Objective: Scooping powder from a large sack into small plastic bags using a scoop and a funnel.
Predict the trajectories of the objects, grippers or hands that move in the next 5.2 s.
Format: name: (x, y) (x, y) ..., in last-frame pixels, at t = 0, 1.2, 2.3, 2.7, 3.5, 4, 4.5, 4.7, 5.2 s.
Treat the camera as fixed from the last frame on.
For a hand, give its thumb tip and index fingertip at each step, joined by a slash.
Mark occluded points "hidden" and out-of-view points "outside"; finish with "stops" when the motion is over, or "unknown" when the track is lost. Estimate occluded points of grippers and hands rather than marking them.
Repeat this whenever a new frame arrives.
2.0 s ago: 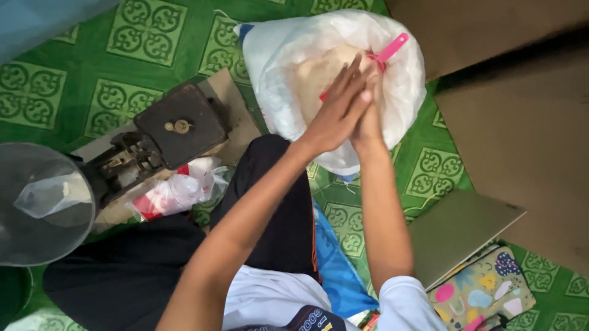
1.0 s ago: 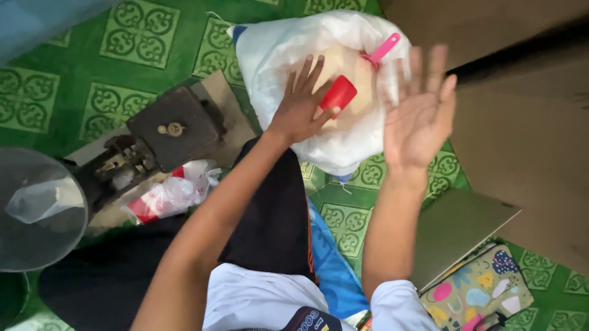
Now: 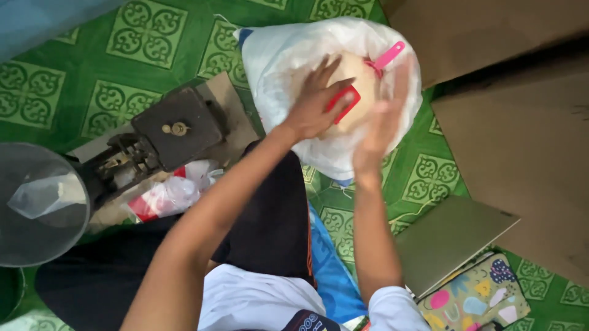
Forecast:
red plastic cup scoop: (345, 103) (345, 103) (345, 103) (345, 103) (345, 103) (345, 103) (345, 103) (305, 104) (299, 83)
left hand: (350, 94)/(358, 77) (388, 95)/(402, 76) (385, 125)/(401, 87) (337, 91)/(344, 61) (355, 133)/(377, 94) (335, 91)/(352, 86) (323, 85)/(312, 100) (315, 84)/(310, 87) (293, 152)/(293, 141)
right hand: (374, 94)/(390, 63) (362, 66)/(371, 67) (334, 102)/(345, 73) (335, 126)/(349, 85) (374, 89)/(335, 87) (327, 125)/(344, 69) (351, 103)/(360, 69) (319, 115)/(350, 86) (327, 103)/(354, 61)

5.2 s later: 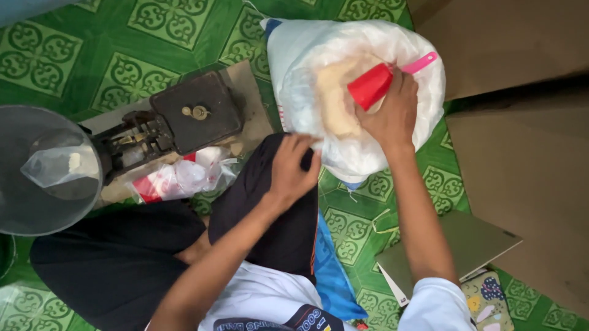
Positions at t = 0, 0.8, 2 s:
red plastic cup scoop: (371, 85) (369, 93) (219, 148)
left hand: (319, 152)/(321, 140) (311, 167)/(314, 167) (233, 249)/(232, 230)
right hand: (356, 106)/(391, 68) (378, 91)/(384, 92) (292, 99)/(301, 98)

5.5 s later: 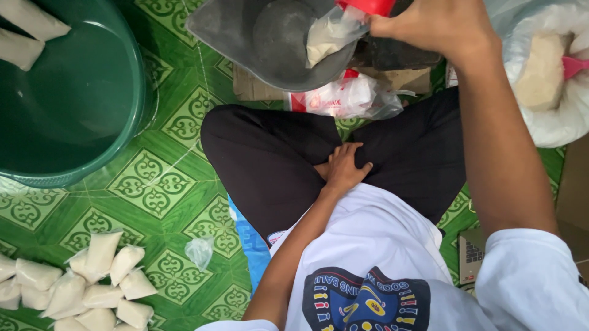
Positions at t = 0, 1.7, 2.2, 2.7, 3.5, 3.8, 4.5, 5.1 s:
red plastic cup scoop: hidden hidden hidden (391, 7) outside outside outside outside
left hand: (371, 164)/(362, 145) (370, 165)/(362, 144) (371, 164)/(362, 144) (371, 164)/(362, 145) (494, 129)/(489, 124) (587, 102)/outside (575, 76)/(587, 73) (554, 70)/(537, 71)

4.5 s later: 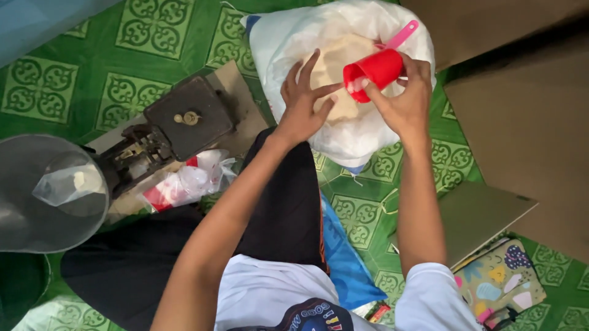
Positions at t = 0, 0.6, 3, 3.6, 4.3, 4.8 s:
red plastic cup scoop: (373, 74) (367, 67) (347, 82) stops
left hand: (334, 98)/(347, 88) (331, 89)/(318, 96) (403, 102)/(412, 51) (306, 138)/(305, 107) (47, 243)/(5, 233) (58, 194)/(40, 174)
right hand: (367, 84)/(394, 52) (353, 92)/(392, 46) (369, 78)/(388, 63) (424, 106)/(399, 78) (83, 187)/(82, 164) (80, 167)/(77, 170)

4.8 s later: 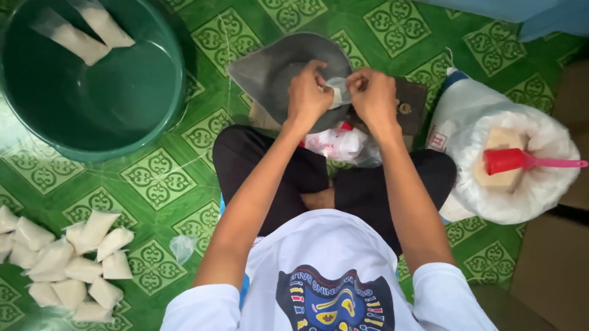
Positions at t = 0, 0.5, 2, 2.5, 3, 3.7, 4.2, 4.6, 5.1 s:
small clear plastic bag of powder: (337, 93) (330, 91) (201, 173) (209, 171) (211, 178) stops
left hand: (324, 89)/(325, 68) (311, 77)/(316, 54) (191, 182)/(184, 170) (199, 179)/(193, 167) (203, 186)/(194, 175) (271, 180)/(262, 153) (252, 128)/(247, 123) (275, 97)/(254, 94) (280, 108)/(256, 96)
right hand: (354, 84)/(348, 84) (354, 76)/(341, 76) (209, 164)/(209, 165) (215, 162)/(217, 163) (219, 172)/(220, 172) (253, 149)/(240, 149) (344, 131)/(360, 112) (345, 113)/(353, 109) (342, 115)/(351, 103)

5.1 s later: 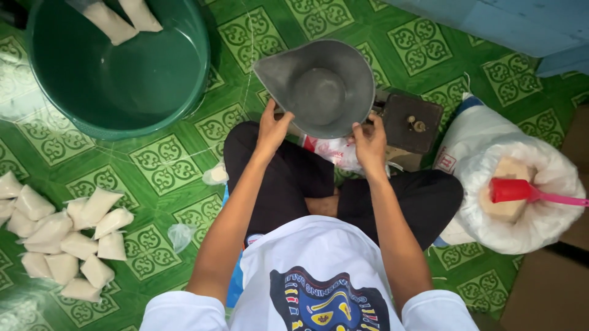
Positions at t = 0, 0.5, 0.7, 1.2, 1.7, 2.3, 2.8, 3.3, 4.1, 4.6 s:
gray metal scale pan with spout: (322, 87) (345, 78) (399, 78) (542, 127) outside outside outside outside outside outside
left hand: (297, 111)/(275, 96) (318, 117)/(290, 85) (360, 131)/(340, 86) (443, 165)/(444, 147) (529, 184)/(527, 172) (545, 181)/(538, 170) (554, 177)/outside (557, 182)/outside (563, 180)/outside (572, 184)/outside
right hand: (355, 125)/(365, 115) (382, 125)/(392, 112) (428, 136)/(446, 122) (574, 193)/outside outside outside outside outside outside (586, 203)/outside

